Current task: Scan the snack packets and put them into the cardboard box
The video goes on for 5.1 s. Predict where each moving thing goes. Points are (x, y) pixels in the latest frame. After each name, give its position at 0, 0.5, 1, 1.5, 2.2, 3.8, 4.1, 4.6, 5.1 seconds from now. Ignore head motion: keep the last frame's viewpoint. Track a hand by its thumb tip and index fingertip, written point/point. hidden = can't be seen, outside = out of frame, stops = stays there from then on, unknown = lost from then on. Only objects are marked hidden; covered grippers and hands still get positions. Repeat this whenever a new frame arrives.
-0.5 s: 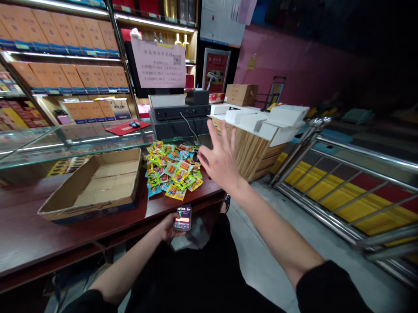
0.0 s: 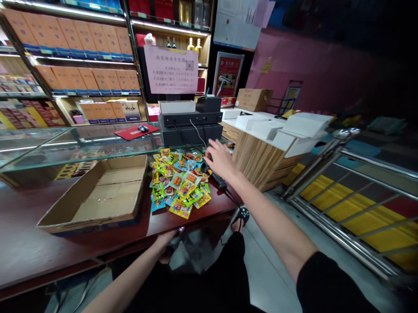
handheld barcode scanner: (216, 177) (211, 167) (195, 153) (183, 156) (179, 163) (170, 160) (183, 156) (198, 163) (192, 166)
yellow snack packet with red sausages: hidden hidden (169, 162) (170, 166) (168, 151) hidden (121, 186) stops
right hand: (206, 156)/(206, 157) (213, 177)/(217, 174) (192, 157)/(192, 158) (181, 164)/(184, 166) (179, 173)/(180, 171) (168, 169)/(170, 170) (180, 167)/(182, 167) (194, 171)/(195, 172) (190, 176)/(192, 173)

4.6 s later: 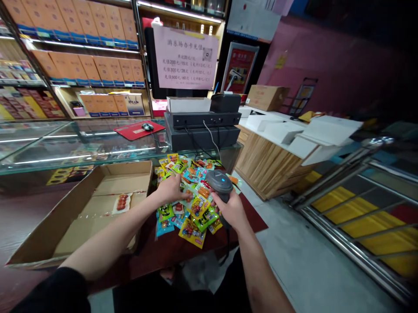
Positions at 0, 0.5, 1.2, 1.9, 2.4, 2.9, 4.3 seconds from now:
handheld barcode scanner: (220, 186) (212, 189) (201, 191) (202, 191) (203, 191) (202, 190) (203, 176)
green snack packet: hidden (188, 190) (186, 167) (187, 168) (174, 160) (115, 190) (115, 190)
left hand: (191, 197)/(184, 182) (186, 195)/(190, 193) (184, 170)/(178, 167) (184, 171)/(178, 168) (172, 167)/(164, 164) (119, 162)/(114, 165) (172, 193)/(172, 191)
right hand: (212, 192)/(212, 191) (206, 196)/(207, 190) (194, 200)/(197, 190) (195, 200)/(198, 192) (195, 202)/(198, 192) (195, 199)/(197, 195) (196, 184)/(198, 183)

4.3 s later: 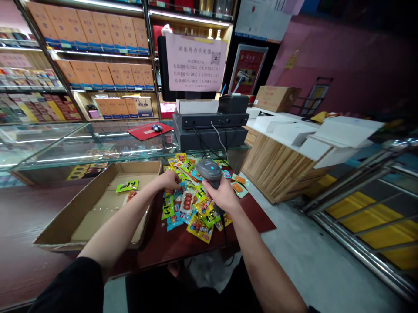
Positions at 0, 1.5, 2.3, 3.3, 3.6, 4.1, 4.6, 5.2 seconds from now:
handheld barcode scanner: (210, 174) (194, 165) (201, 153) (206, 158) (197, 151) (197, 151) (193, 158) (191, 160)
blue snack packet: (181, 183) (179, 162) hidden (141, 184) stops
green snack packet: hidden hidden hidden (183, 156) (180, 145) (183, 141) (179, 149) (178, 149)
left hand: (180, 190)/(180, 188) (180, 164)/(176, 160) unknown
right hand: (204, 181)/(206, 181) (190, 173)/(191, 172) (198, 162)/(198, 161) (203, 163)/(205, 162) (193, 157)/(194, 157) (193, 158)/(192, 155) (190, 165)/(189, 160) (188, 168)/(186, 162)

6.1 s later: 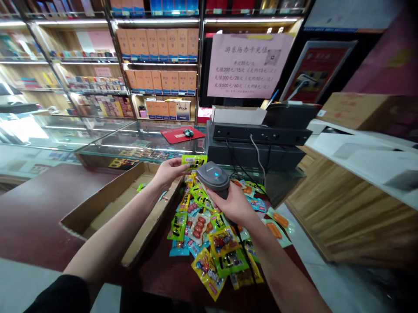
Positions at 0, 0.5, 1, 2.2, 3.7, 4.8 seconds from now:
handheld barcode scanner: (214, 180) (220, 179) (230, 173) (243, 175) (220, 184) (231, 180)
green snack packet: (194, 161) (146, 189) stops
green snack packet: hidden hidden hidden (201, 174) (192, 163) hidden
left hand: (191, 166)/(190, 162) (138, 166)/(136, 163) (210, 178)/(206, 175) (199, 176)/(192, 174) (188, 164)/(182, 163) (200, 171)/(195, 171)
right hand: (208, 191)/(208, 182) (210, 190)/(213, 191) (223, 185)/(224, 182) (238, 186)/(237, 181) (216, 194)/(214, 185) (226, 192)/(223, 180)

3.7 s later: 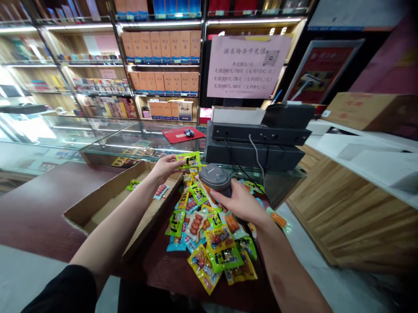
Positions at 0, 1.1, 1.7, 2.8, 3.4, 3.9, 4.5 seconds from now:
handheld barcode scanner: (216, 181) (227, 177) (238, 177) (220, 184) (211, 187) stops
green snack packet: (189, 160) hidden (147, 209) stops
green snack packet: hidden (200, 193) (199, 193) (192, 170) (188, 168) (188, 168) hidden
left hand: (186, 161)/(181, 161) (198, 169)/(193, 169) (199, 192)/(198, 181) (189, 173)/(182, 170) (187, 171)/(182, 168) (186, 169)/(181, 166) unknown
right hand: (212, 191)/(211, 182) (221, 188)/(219, 177) (233, 189)/(232, 179) (217, 195)/(213, 184) (208, 197)/(206, 188) (208, 197)/(206, 187) (209, 198)/(208, 191)

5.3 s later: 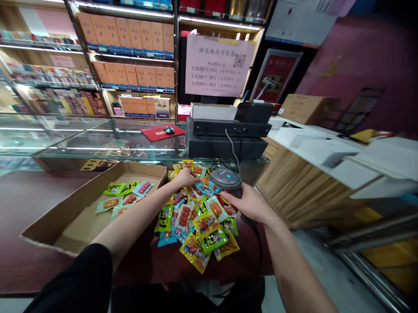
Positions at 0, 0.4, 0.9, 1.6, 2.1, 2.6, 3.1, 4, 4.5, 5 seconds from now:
handheld barcode scanner: (227, 183) (225, 194) (202, 200) (203, 199) (208, 187) (209, 181) (238, 183) (236, 194) (194, 188) (191, 192)
blue snack packet: (204, 187) (199, 191) (178, 173) (179, 174) (158, 166) (108, 204) stops
green snack packet: hidden hidden hidden hidden hidden hidden hidden hidden (171, 171) (177, 177)
left hand: (203, 183)/(197, 180) (199, 191)/(193, 185) (174, 174)/(167, 171) (175, 177)/(168, 171) (154, 170)/(145, 164) (106, 166)/(103, 171) (194, 181)/(188, 180) unknown
right hand: (222, 193)/(226, 193) (218, 204)/(221, 205) (193, 209)/(197, 202) (194, 208)/(197, 202) (199, 196)/(203, 197) (199, 190)/(204, 190) (228, 191)/(232, 187) (228, 203)/(230, 198) (186, 197)/(189, 190) (184, 201)/(187, 191)

